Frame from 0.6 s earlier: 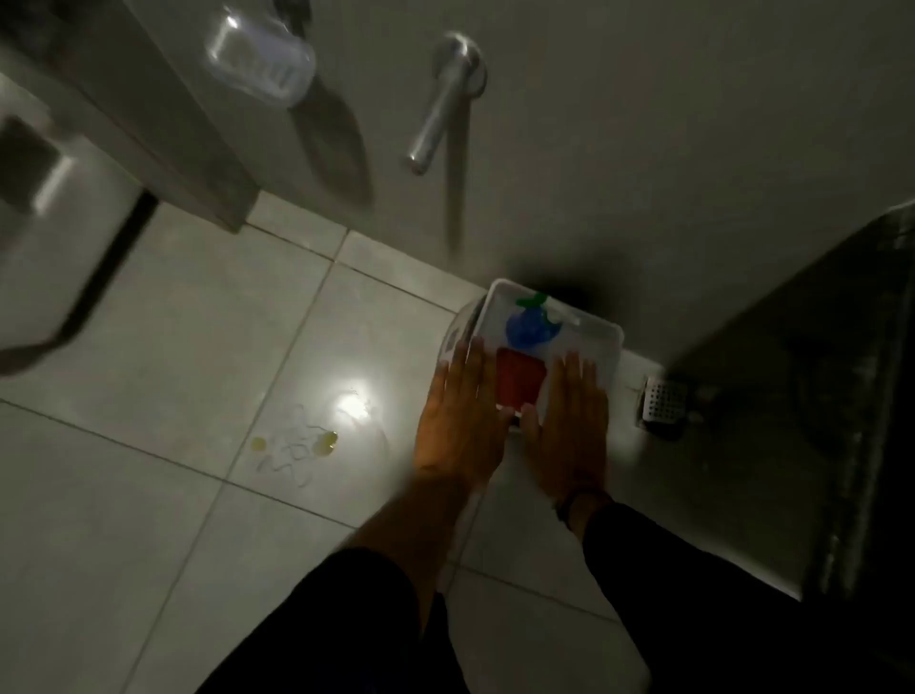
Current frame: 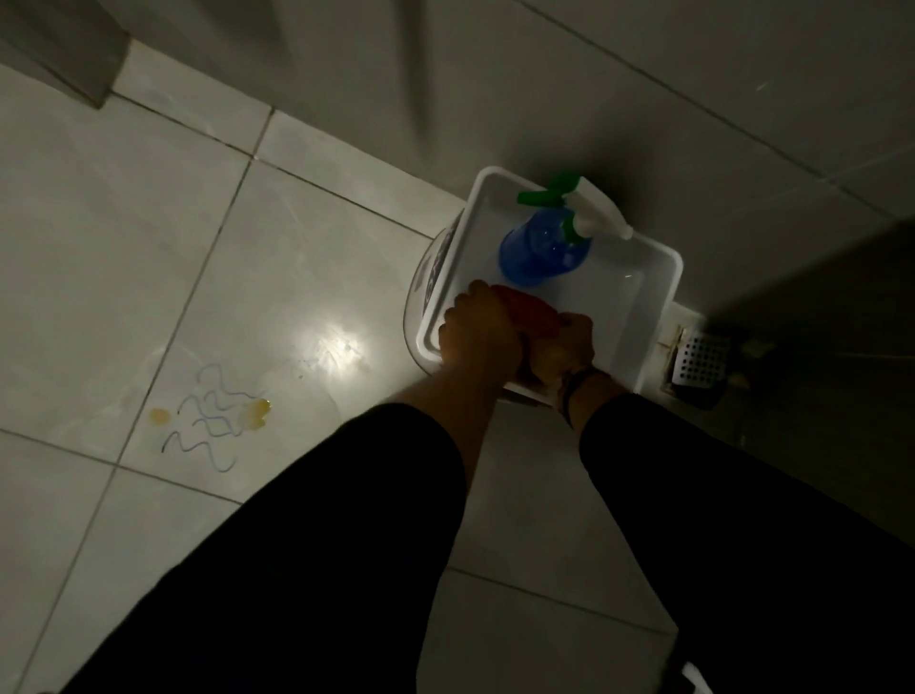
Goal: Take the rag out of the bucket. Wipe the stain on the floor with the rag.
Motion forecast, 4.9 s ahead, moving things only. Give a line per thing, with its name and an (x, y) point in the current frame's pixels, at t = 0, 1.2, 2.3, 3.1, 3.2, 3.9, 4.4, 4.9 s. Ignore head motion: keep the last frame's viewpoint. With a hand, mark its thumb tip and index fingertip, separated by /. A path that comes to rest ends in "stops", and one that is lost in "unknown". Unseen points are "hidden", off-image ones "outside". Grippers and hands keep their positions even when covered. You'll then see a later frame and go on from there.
red rag: (525, 323) (181, 362) (183, 468) (203, 351) (187, 410) (273, 399) (223, 497) (135, 448)
left hand: (508, 321)/(484, 303) (129, 543)/(91, 534) (148, 521)/(105, 508) stops
right hand: (516, 322)/(526, 324) (180, 373)/(181, 337) (196, 470)/(164, 444) (203, 378)/(204, 334) (203, 428)/(184, 391) (262, 406)/(273, 363) (234, 514)/(213, 487) (154, 441)/(121, 419)

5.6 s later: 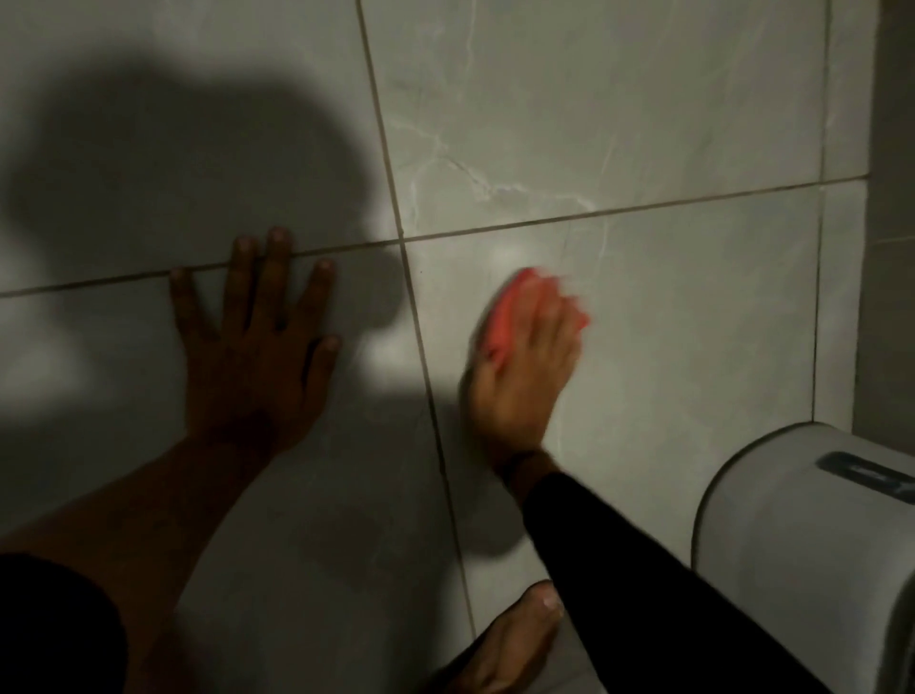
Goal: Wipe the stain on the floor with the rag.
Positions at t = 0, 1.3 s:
red rag: (530, 318) (587, 385)
right hand: (496, 342)/(542, 288) (537, 408)/(589, 373)

